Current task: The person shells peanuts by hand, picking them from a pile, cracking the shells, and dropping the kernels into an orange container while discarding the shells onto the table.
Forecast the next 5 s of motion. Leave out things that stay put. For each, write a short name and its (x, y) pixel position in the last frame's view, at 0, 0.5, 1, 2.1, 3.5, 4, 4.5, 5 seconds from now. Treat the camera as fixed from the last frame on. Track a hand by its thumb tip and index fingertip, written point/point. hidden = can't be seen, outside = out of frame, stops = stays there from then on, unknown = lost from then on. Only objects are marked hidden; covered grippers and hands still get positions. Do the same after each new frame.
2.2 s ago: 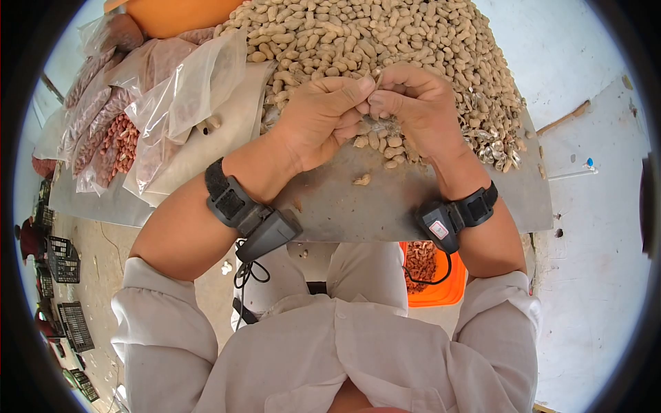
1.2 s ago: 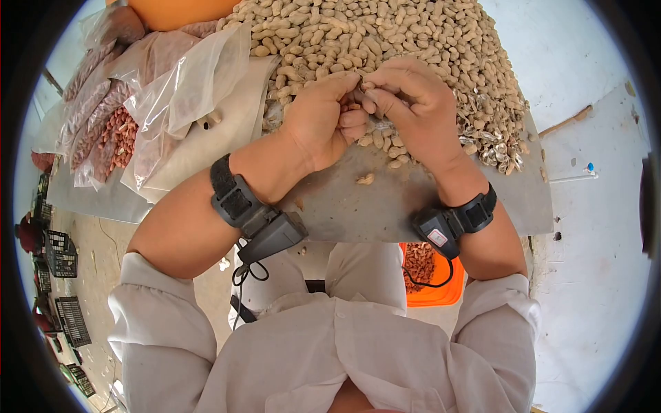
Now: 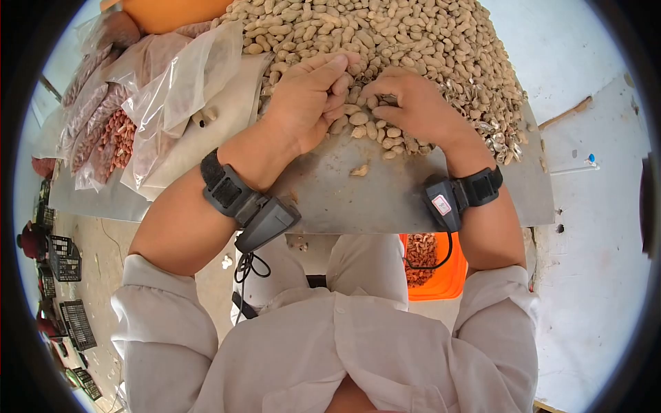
left hand: (343, 60)/(359, 63) (360, 70)/(372, 66) (348, 63)/(361, 58) (376, 79)/(380, 76) (351, 64)/(366, 73) (359, 86)/(371, 86) (351, 83)/(370, 73) (346, 73)/(364, 65)
right hand: (382, 108)/(374, 95) (383, 85)/(380, 79) (374, 99)/(366, 90) (388, 74)/(374, 47) (374, 83)/(367, 62) (383, 82)/(372, 68) (463, 79)/(460, 77) (430, 140)/(435, 128)

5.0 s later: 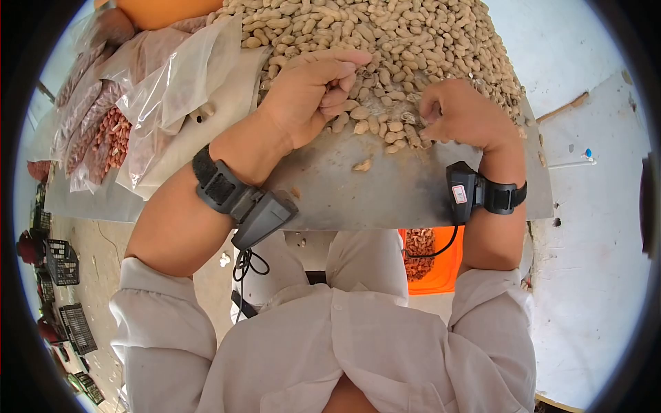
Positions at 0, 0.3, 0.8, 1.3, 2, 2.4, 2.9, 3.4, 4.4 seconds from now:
peanut pod: hidden hidden hidden hidden hidden (392, 56) (375, 61) (372, 74) (379, 64)
left hand: (350, 66)/(367, 58) (349, 66)/(367, 58) (373, 207)/(382, 214) (370, 150)/(385, 141) (363, 136)/(369, 133) (375, 73)/(378, 65) (378, 72)/(376, 64) (372, 79)/(379, 79) (359, 57)/(381, 58)
right hand: (433, 134)/(437, 123) (408, 118)/(400, 105) (440, 120)/(427, 107) (390, 88)/(381, 76) (409, 66)/(404, 54) (404, 61)/(398, 47) (384, 73)/(382, 62) (373, 84)/(368, 62) (384, 70)/(382, 55)

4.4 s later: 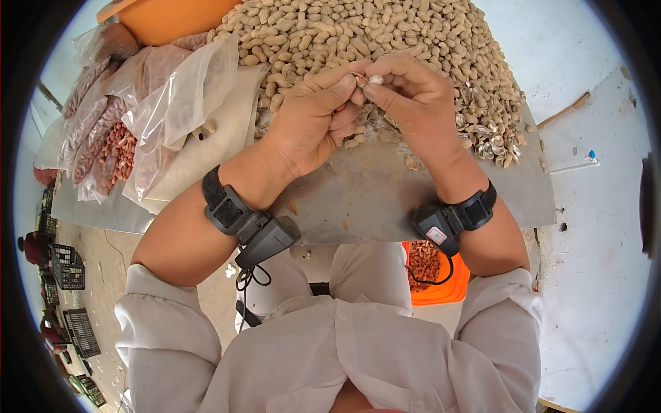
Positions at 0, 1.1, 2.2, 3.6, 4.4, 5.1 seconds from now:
handful of red peanut kernels: (340, 107) hidden hidden (326, 97) stops
left hand: (348, 74)/(370, 75) (347, 78)/(358, 85) (347, 77)/(362, 84) (358, 95)/(361, 92) (360, 86)/(360, 93) (358, 83)/(365, 87)
right hand: (373, 86)/(370, 72) (375, 82)/(374, 78) (393, 107)/(396, 98) (377, 96)/(372, 83) (377, 93)/(373, 89) (381, 73)/(370, 76)

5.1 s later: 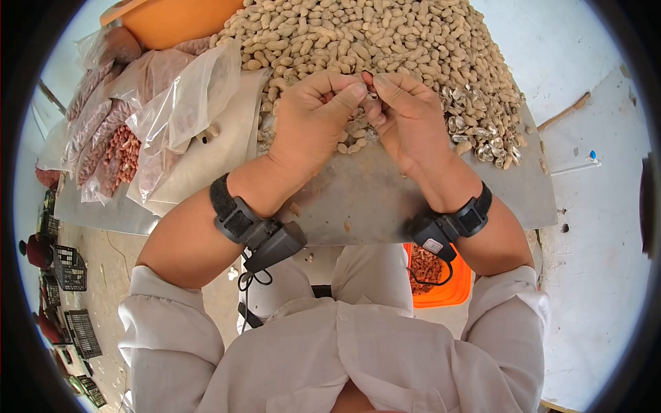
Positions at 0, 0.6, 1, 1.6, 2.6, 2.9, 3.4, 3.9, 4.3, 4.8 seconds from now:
peanut pod: (371, 93) (381, 63) hidden hidden hidden hidden hidden hidden hidden hidden
peanut pod: hidden hidden hidden hidden (387, 72) (366, 84) (368, 85) (363, 88) (364, 92) (370, 95)
handful of red peanut kernels: (327, 97) (339, 108) (337, 110) (314, 95) hidden hidden hidden (329, 96) (331, 97) hidden
left hand: (358, 87)/(364, 91) (340, 74)/(355, 91) (335, 75)/(356, 94) (317, 64)/(336, 71) (343, 78)/(351, 82) (364, 90)/(371, 90) (364, 92)/(370, 91) (364, 94)/(371, 87) (361, 95)/(364, 98) (365, 99)/(367, 97)
right hand: (380, 78)/(369, 81) (390, 68)/(382, 70) (370, 84)/(363, 76) (397, 103)/(393, 99) (400, 73)/(389, 65) (377, 90)/(372, 80) (380, 92)/(373, 80) (370, 87)/(357, 82) (372, 89)/(357, 82) (380, 78)/(372, 75)

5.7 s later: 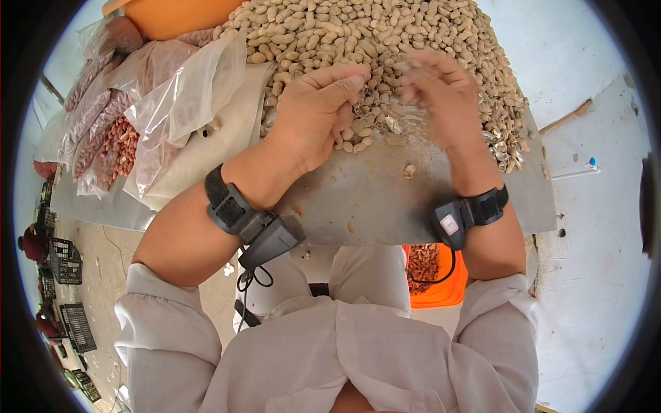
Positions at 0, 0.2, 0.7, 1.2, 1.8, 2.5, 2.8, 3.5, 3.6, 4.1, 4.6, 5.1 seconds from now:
large peanut pod: hidden hidden (344, 119) (344, 119) (344, 119) (344, 119) hidden hidden hidden (379, 79) (380, 75) (374, 78)
left hand: (357, 79)/(367, 72) (350, 74)/(360, 68) (339, 65)/(353, 63) (340, 65)/(353, 62) (336, 63)/(349, 59) (340, 67)/(354, 63) (340, 68)/(356, 63) (342, 68)/(356, 63) (342, 68)/(356, 63) (361, 77)/(370, 73) (375, 86)/(377, 81) (370, 76)/(374, 74)
right hand: (413, 69)/(406, 60) (479, 73)/(476, 63) (389, 122)/(378, 110) (381, 117)/(374, 109) (464, 66)/(464, 63) (375, 137)/(362, 126) (378, 137)/(369, 127) (359, 126)/(350, 117) (360, 114)/(354, 105) (393, 72)/(376, 64) (395, 72)/(381, 63) (383, 83)/(374, 72)

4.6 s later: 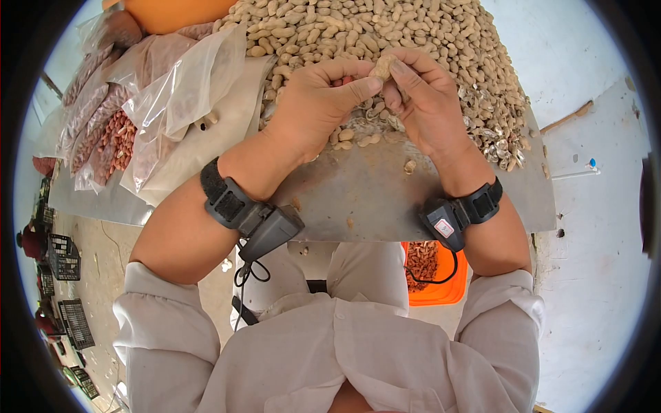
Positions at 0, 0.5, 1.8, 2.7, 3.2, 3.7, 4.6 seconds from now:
large peanut pod: (382, 68) (376, 71) (372, 79) (376, 65) (372, 65) hidden hidden
handful of red peanut kernels: (343, 81) (331, 77) (339, 80) (343, 89) (345, 94) (342, 94) (351, 84)
left hand: (376, 79)/(379, 75) (371, 69)/(376, 68) (366, 75)/(368, 84) (365, 72)/(380, 80) (346, 66)/(361, 79) (350, 66)/(371, 76) (380, 87)/(384, 77)
right hand: (397, 66)/(383, 57) (385, 76)/(376, 66) (375, 84)/(383, 95) (384, 66)/(378, 84) (374, 76)/(376, 62) (490, 54)/(495, 51) (396, 74)/(392, 68)

